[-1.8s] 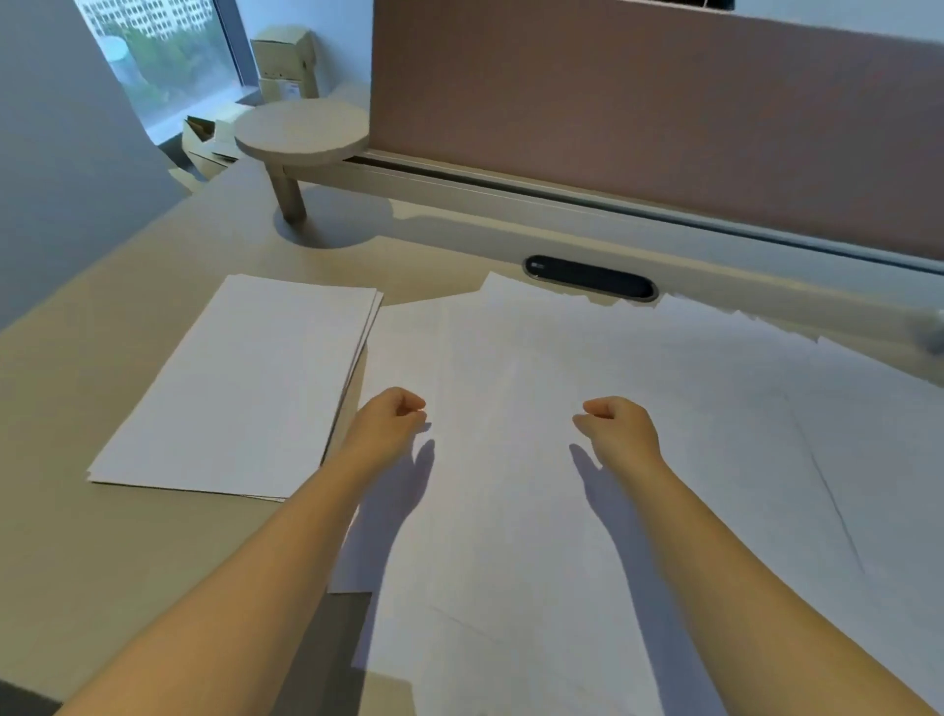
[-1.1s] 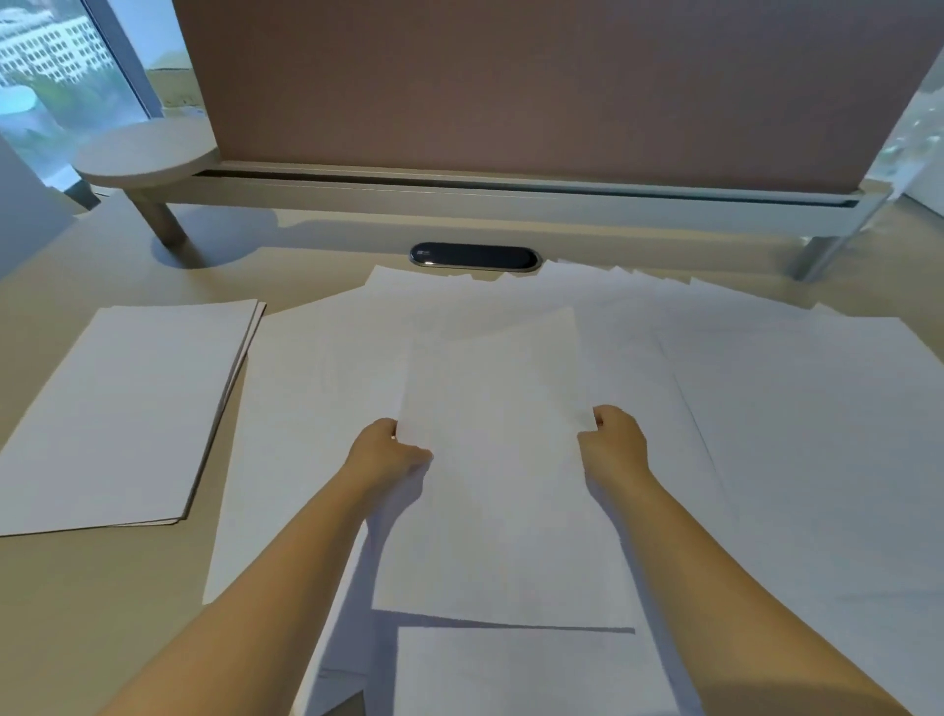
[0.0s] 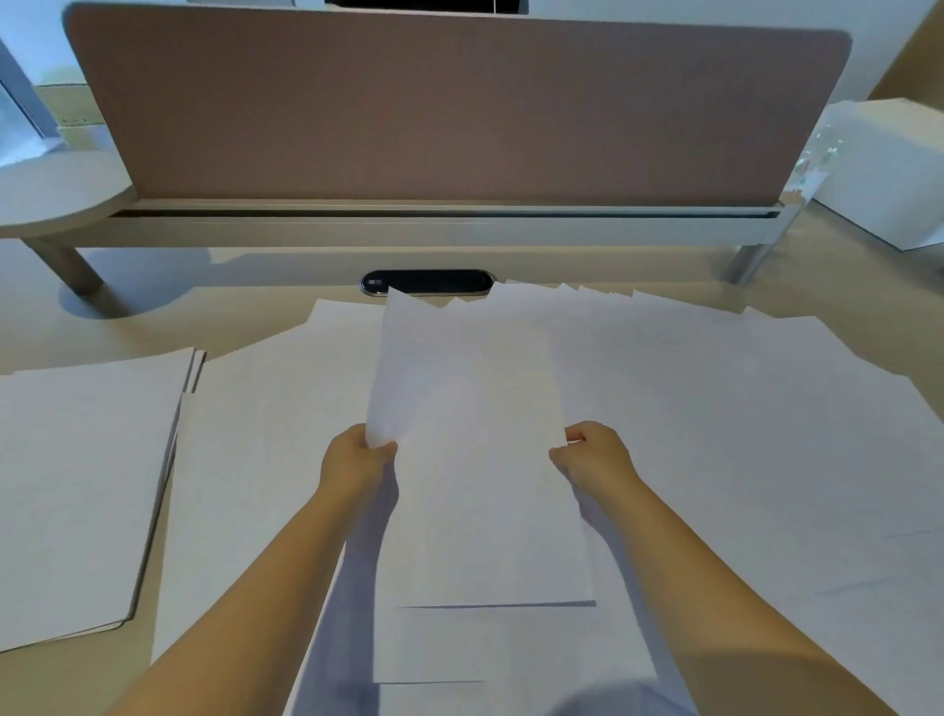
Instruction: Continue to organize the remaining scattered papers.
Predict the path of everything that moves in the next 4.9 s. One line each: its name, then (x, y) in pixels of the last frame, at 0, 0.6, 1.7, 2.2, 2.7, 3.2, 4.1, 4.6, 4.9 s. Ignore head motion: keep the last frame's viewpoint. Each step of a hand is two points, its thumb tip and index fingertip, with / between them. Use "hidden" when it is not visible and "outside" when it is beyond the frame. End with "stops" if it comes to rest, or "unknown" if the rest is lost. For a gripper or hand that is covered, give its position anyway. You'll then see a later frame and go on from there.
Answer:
bunch of white paper sheets: (479, 450) (509, 450) (566, 461) (544, 466) (529, 466) (518, 470) (614, 489) (628, 493) (643, 500)
left hand: (387, 438)/(382, 435) (414, 451)/(417, 449) (466, 444)/(425, 447) (427, 458)/(376, 468) (400, 491)/(410, 507) (446, 466)/(438, 465) (538, 480)/(539, 477) (546, 477)/(547, 467) (605, 474)/(583, 458)
right hand: (563, 462)/(557, 459) (634, 449)/(649, 428) (649, 417)/(657, 393) (602, 416)/(617, 387) (613, 415)/(620, 411) (569, 421)/(564, 412) (672, 432)/(679, 404) (751, 457)/(776, 440) (716, 429)/(724, 406)

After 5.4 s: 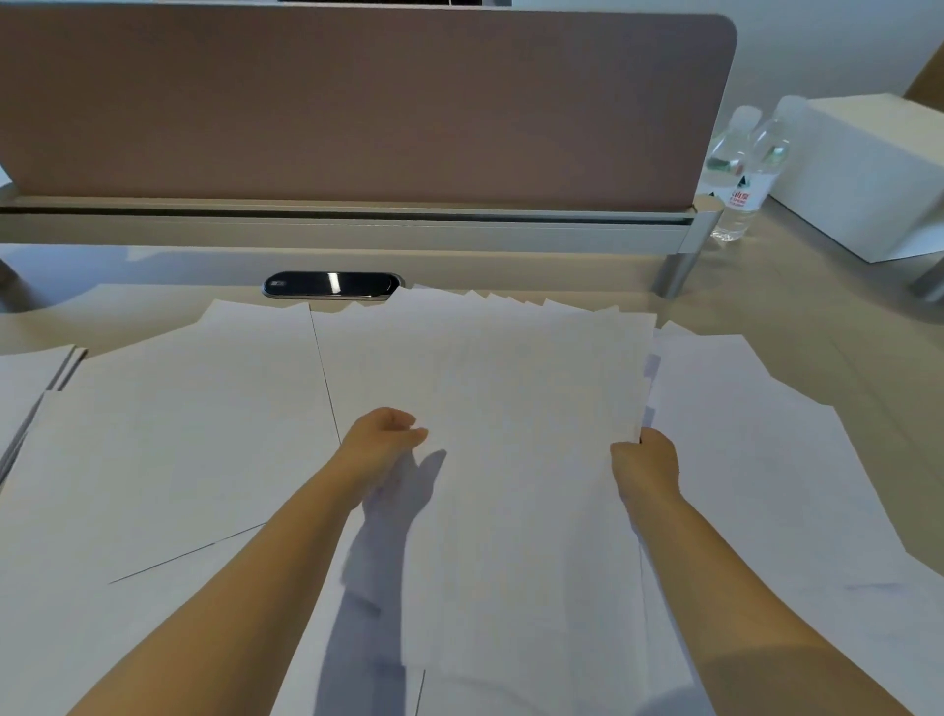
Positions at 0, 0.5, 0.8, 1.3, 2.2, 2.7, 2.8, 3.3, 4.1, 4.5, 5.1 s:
bunch of white paper sheets: (528, 487) (516, 467) (517, 477) (396, 362) (210, 381) (166, 357) (151, 371) (133, 376) (152, 366) (182, 348) (222, 389)
left hand: (424, 424)/(418, 419) (428, 431)/(423, 431) (432, 452)/(431, 458) (275, 403)/(290, 363) (93, 391)/(71, 345) (23, 328)/outside outside outside (26, 384)/(25, 343) (107, 404)/(102, 372) (131, 420)/(114, 403)
right hand: (617, 456)/(607, 442) (597, 425)/(623, 380) (580, 444)/(588, 435) (466, 339)/(469, 307) (295, 339)/(297, 312) (253, 285)/(271, 250) (248, 289)/(258, 259) (253, 293)/(245, 253) (264, 316)/(257, 291) (278, 340)/(292, 328) (285, 365)/(303, 338)

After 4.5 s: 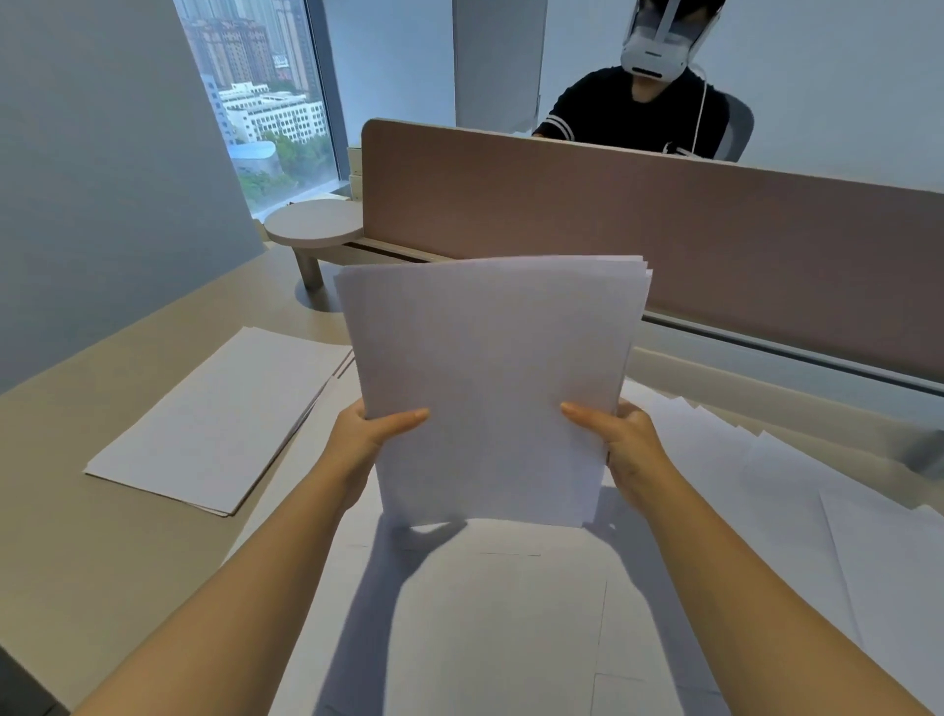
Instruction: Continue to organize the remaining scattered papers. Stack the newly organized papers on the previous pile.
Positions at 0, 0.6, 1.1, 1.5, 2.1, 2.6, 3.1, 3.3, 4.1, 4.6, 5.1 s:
bunch of white paper sheets: (494, 391) (499, 429) (485, 400) (475, 400) (331, 394) (231, 404) stops
bunch of white paper sheets: hidden hidden hidden hidden hidden (453, 406) (453, 406) (453, 406) (450, 441) (452, 468) (459, 462)
left hand: (440, 418)/(424, 388) (425, 429)/(426, 414) (413, 336)/(393, 309) (431, 401)/(407, 373) (263, 366)/(272, 362) (182, 374)/(196, 369) (221, 371)/(230, 363) (281, 376)/(290, 371) (380, 425)/(358, 414) (367, 462)/(355, 449) (377, 469)/(368, 461)
right hand: (555, 405)/(563, 397) (546, 425)/(557, 404) (543, 345)/(557, 329) (523, 390)/(536, 370) (404, 352)/(404, 331) (311, 397)/(298, 382) (340, 393)/(356, 387) (396, 407)/(414, 401) (514, 482)/(526, 463) (573, 538)/(612, 527) (565, 499)/(598, 500)

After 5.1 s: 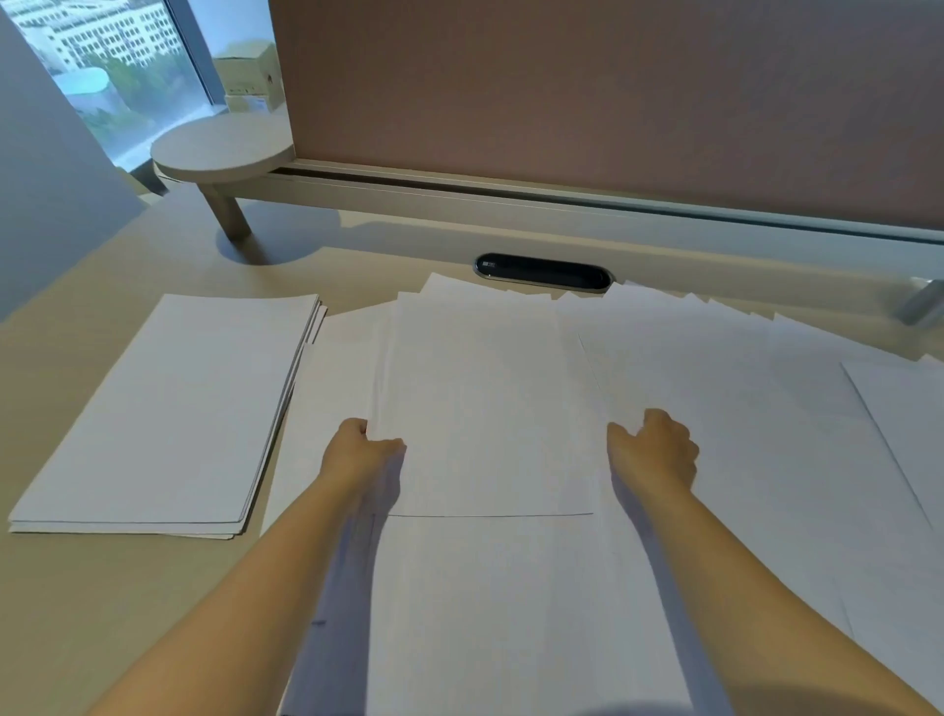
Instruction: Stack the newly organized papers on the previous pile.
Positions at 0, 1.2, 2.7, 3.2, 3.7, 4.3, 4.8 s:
bunch of white paper sheets: (484, 410) (527, 450) (489, 460) (671, 495) (714, 518) (725, 517) (778, 504)
left hand: (399, 440)/(384, 434) (429, 419)/(396, 413) (393, 429)/(386, 436) (574, 446)/(575, 448) (613, 443)/(565, 426) (662, 461)/(641, 443) (689, 441)/(700, 444)
right hand: (615, 426)/(643, 418) (591, 427)/(635, 391) (573, 456)/(564, 431) (783, 478)/(782, 461) (866, 498)/(921, 508) (817, 516)/(817, 504) (932, 500)/(912, 488)

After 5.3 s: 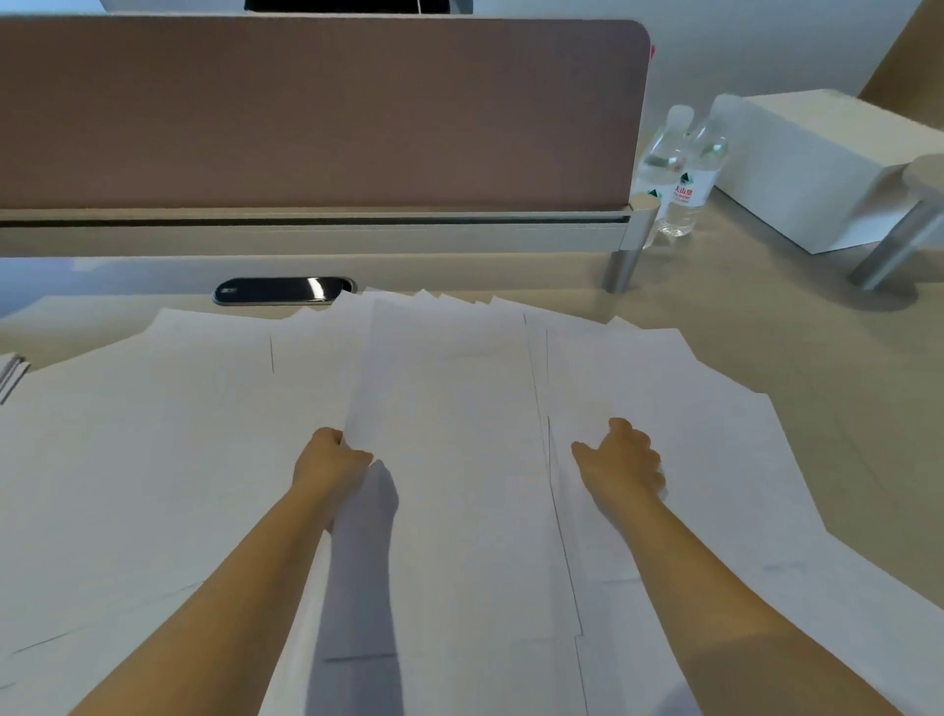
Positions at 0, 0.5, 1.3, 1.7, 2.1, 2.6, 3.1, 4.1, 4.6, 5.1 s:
bunch of white paper sheets: (457, 487) (504, 504) (531, 501) (523, 491) (473, 446) (413, 255) (390, 235) (381, 218) (402, 263) (381, 230)
left hand: (363, 455)/(356, 450) (395, 477)/(381, 477) (451, 468)/(408, 473) (428, 497)/(422, 484) (381, 475)/(383, 462) (289, 340)/(293, 318) (272, 322)/(252, 288) (266, 274)/(249, 241) (302, 339)/(294, 314) (269, 258)/(264, 239)
right hand: (581, 442)/(611, 427) (606, 435)/(634, 424) (596, 460)/(624, 449) (589, 452)/(619, 435) (537, 439)/(544, 432) (503, 314)/(509, 313) (471, 269)/(487, 235) (449, 240)/(457, 205) (457, 291)/(464, 260) (451, 220)/(462, 194)

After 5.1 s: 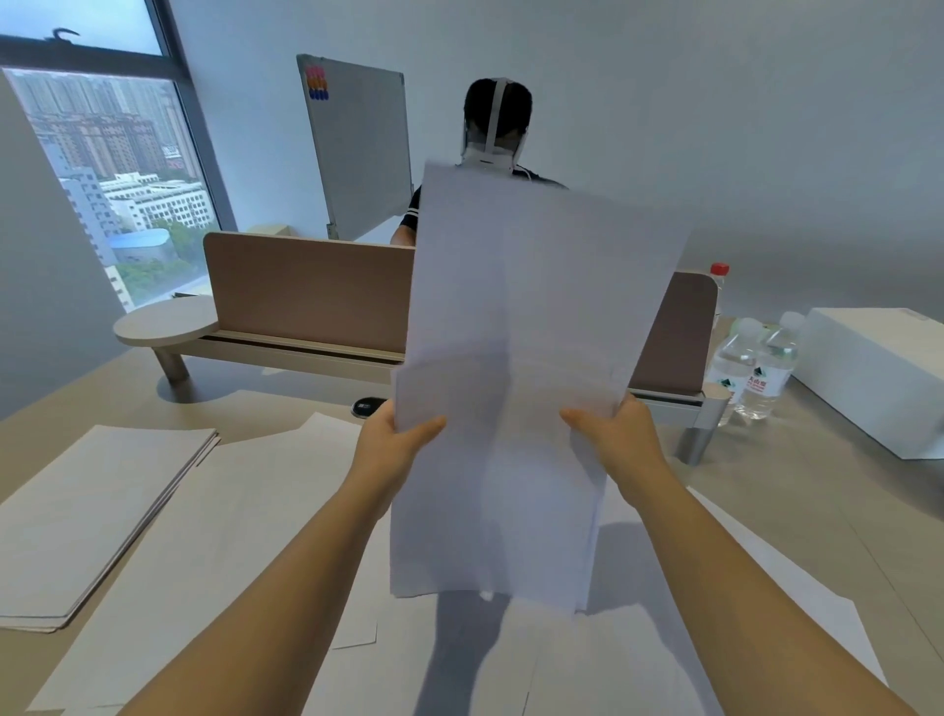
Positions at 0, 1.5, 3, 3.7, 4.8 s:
bunch of white paper sheets: (512, 402) (511, 426) (523, 467) (543, 471) (136, 470)
left hand: (439, 410)/(434, 395) (453, 435)/(446, 410) (463, 436)/(457, 410) (492, 486)/(486, 464) (46, 485)/(62, 478)
right hand: (561, 403)/(569, 384) (574, 355)/(648, 276) (574, 438)/(585, 419) (582, 486)/(592, 466) (224, 472)/(210, 465)

